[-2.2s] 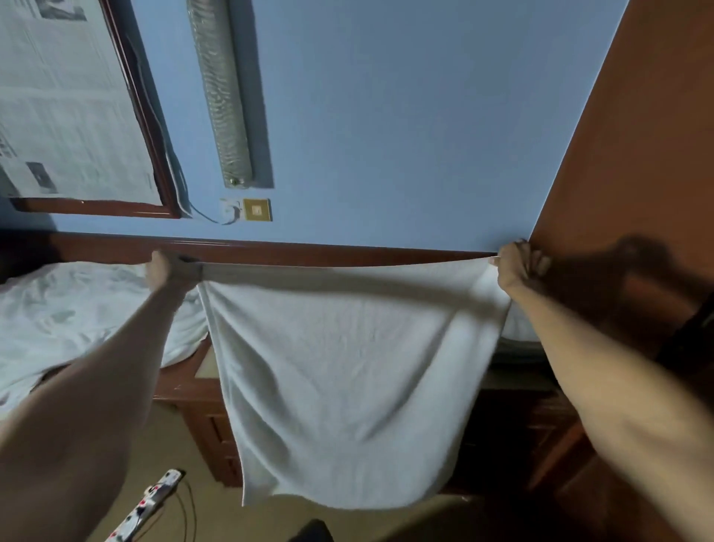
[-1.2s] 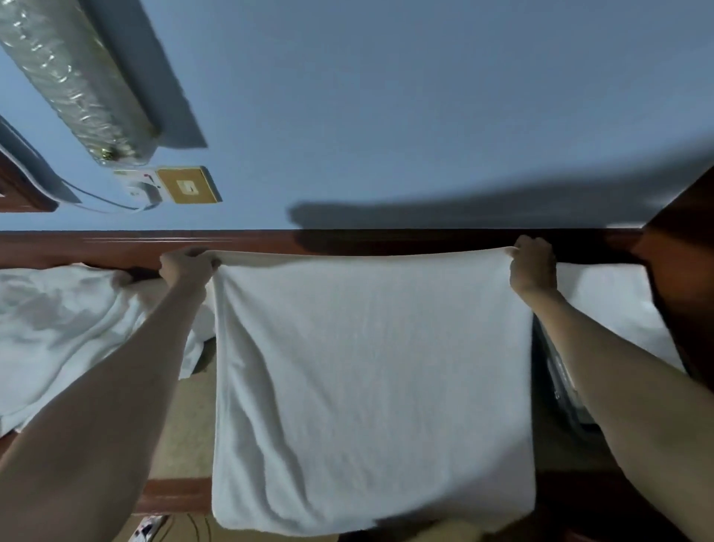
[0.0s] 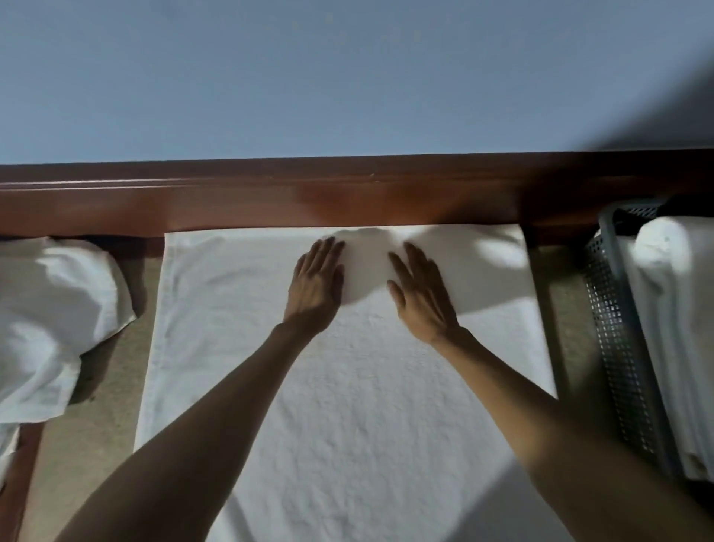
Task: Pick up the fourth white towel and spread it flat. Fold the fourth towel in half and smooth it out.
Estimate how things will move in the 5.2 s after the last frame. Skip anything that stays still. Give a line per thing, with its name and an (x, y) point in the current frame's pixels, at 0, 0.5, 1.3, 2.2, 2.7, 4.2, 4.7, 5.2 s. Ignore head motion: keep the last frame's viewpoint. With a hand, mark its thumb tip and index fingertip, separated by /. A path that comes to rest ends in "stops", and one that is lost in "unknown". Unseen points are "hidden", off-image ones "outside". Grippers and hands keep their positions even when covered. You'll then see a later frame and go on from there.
white hotel towel with gold lettering: (357, 386) (357, 386) (357, 386) (357, 386) (357, 386) (357, 386) (357, 386) (354, 431)
left hand: (338, 268)/(336, 242) (363, 279)/(354, 242) (297, 288)/(287, 252) (246, 319)/(227, 281) (266, 374)/(246, 330) (243, 504)/(224, 459) outside/(114, 514) outside
right hand: (391, 282)/(393, 255) (457, 269)/(469, 235) (374, 275)/(389, 245) (326, 300)/(337, 268) (327, 312)/(337, 282) (316, 456)/(332, 416) (315, 458)/(332, 416) (323, 486)/(339, 440)

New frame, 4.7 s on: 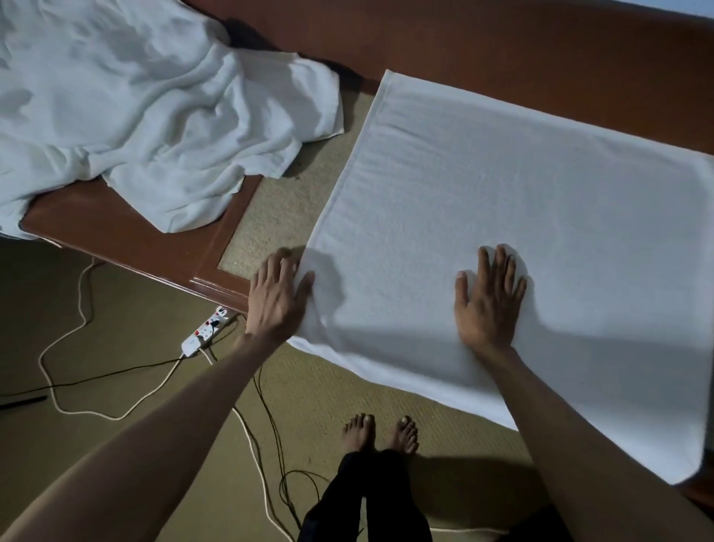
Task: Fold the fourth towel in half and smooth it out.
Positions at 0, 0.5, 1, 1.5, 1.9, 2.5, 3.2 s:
left hand: (309, 274)/(299, 255) (287, 292)/(277, 299) (368, 298)/(367, 262) (404, 285)/(396, 257) (467, 307)/(462, 269) (470, 309)/(465, 270) (328, 306)/(332, 271)
right hand: (467, 276)/(489, 253) (469, 298)/(489, 273) (468, 300)/(489, 274) (467, 299)/(485, 274) (551, 356)/(565, 322) (531, 357)/(549, 330) (523, 375)/(533, 342)

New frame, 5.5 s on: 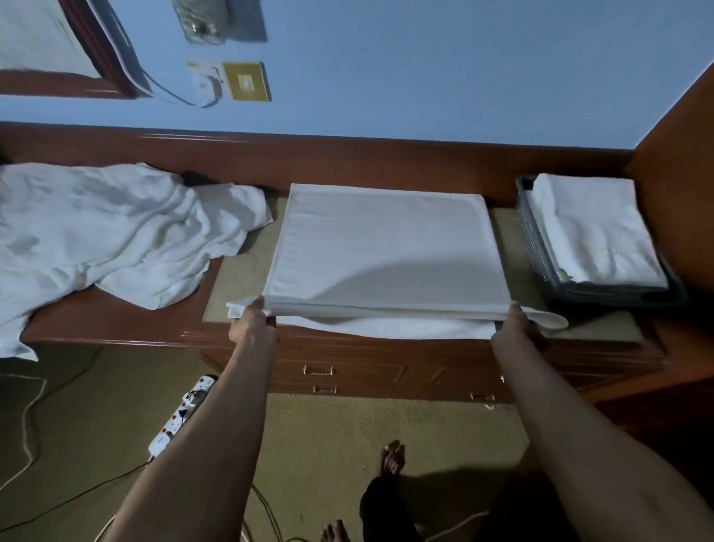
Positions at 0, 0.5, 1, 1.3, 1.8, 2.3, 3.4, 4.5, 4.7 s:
left hand: (268, 295)/(259, 306) (282, 250)/(281, 254) (295, 248)/(300, 245) (365, 277)/(365, 268) (396, 279)/(394, 257) (398, 277)/(396, 256) (381, 279)/(382, 258) (347, 213)/(344, 207) (362, 203)/(353, 191)
right hand: (518, 305)/(519, 331) (497, 253)/(503, 261) (475, 245)/(474, 250) (435, 277)/(439, 268) (422, 281)/(423, 266) (446, 266)/(458, 252) (405, 269)/(417, 255) (409, 224)/(415, 215) (418, 210)/(423, 198)

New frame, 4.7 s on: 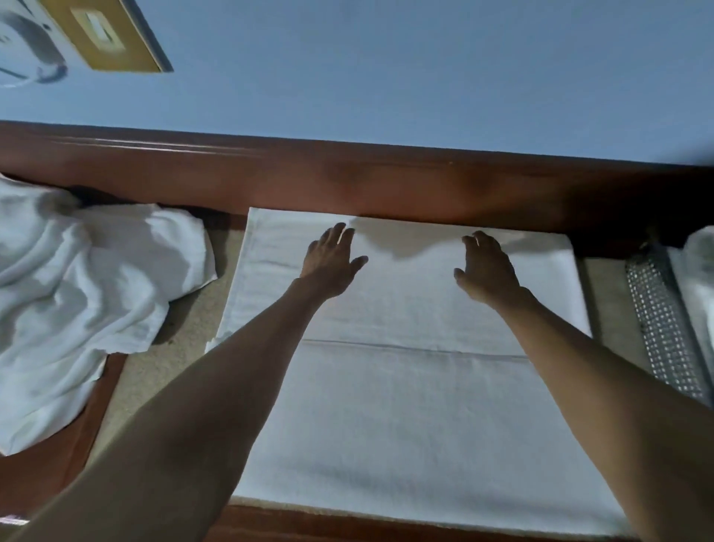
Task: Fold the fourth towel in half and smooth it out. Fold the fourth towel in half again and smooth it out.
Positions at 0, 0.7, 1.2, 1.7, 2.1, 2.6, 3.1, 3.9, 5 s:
white hotel towel with gold lettering: (411, 358) (411, 355) (410, 362) (411, 400) (400, 449) (403, 482) (403, 446) (388, 419) (402, 437)
left hand: (363, 256)/(349, 228) (354, 259)/(352, 244) (334, 267)/(308, 246) (293, 280)/(259, 266) (245, 369)/(230, 371) (228, 493)/(217, 484) (237, 493)/(232, 485) (472, 398)/(463, 357) (471, 397)/(463, 356)
right hand: (458, 269)/(469, 243) (459, 274)/(468, 262) (489, 276)/(505, 252) (517, 295)/(563, 298) (543, 393)/(582, 411) outside/(600, 540) (560, 521)/(565, 530) (596, 377)/(603, 390) (513, 456)/(518, 412)

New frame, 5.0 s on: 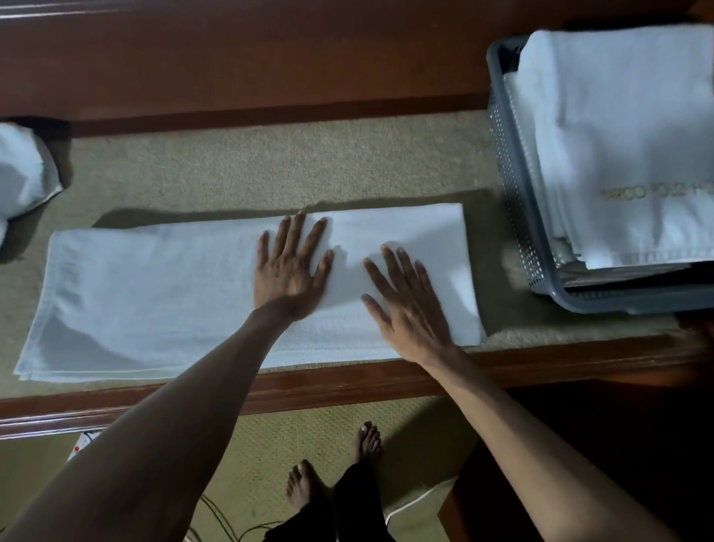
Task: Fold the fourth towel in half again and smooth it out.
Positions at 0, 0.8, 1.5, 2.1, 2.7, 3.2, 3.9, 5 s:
white hotel towel with gold lettering: (257, 291) (257, 291) (257, 291) (257, 291) (257, 291) (255, 301) (283, 306) (371, 282)
left hand: (327, 252)/(317, 217) (316, 263)/(305, 226) (217, 287)/(200, 252) (96, 308)/(59, 281) (115, 255)/(94, 227) (89, 274)/(51, 274) (168, 249)/(99, 199) (357, 248)/(347, 231)
right hand: (367, 295)/(373, 258) (360, 252)/(370, 220) (254, 260)/(268, 230) (237, 267)/(249, 235) (235, 266)/(248, 235) (238, 265)/(251, 235) (328, 294)/(332, 254) (449, 278)/(471, 258)

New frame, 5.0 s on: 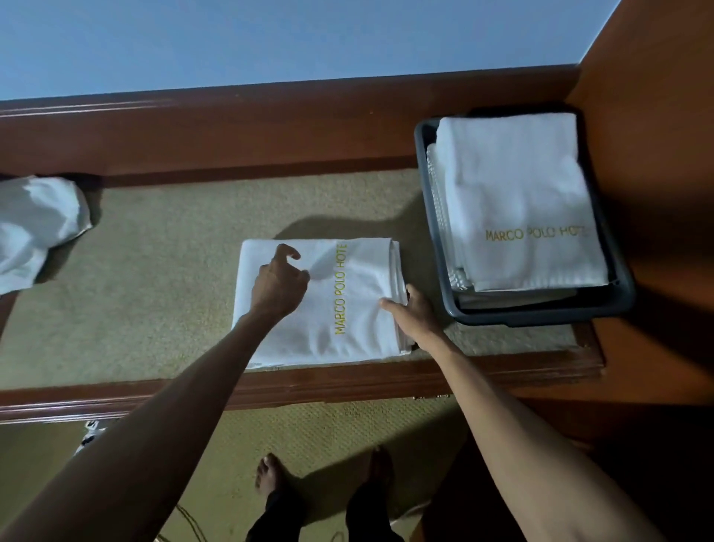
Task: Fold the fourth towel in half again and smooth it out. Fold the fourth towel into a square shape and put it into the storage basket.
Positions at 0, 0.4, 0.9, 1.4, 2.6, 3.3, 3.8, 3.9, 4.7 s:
white hotel towel with gold lettering: (321, 302) (322, 300) (309, 297) (256, 266) (256, 267) (246, 268) (261, 269) (258, 269) (422, 157)
left hand: (303, 273)/(297, 260) (269, 299)/(248, 311) (260, 330)/(274, 313) (213, 215)/(213, 197) (244, 285)/(233, 256) (185, 267)/(179, 252) (217, 231)/(223, 249) (219, 226)/(227, 238) (382, 117)/(384, 118)
right hand: (380, 299)/(405, 284) (386, 293)/(407, 265) (308, 258)/(312, 244) (272, 206)/(281, 193) (276, 277)/(287, 251) (307, 270)/(314, 261) (296, 243)/(310, 252) (294, 240)/(304, 249) (486, 95)/(489, 115)

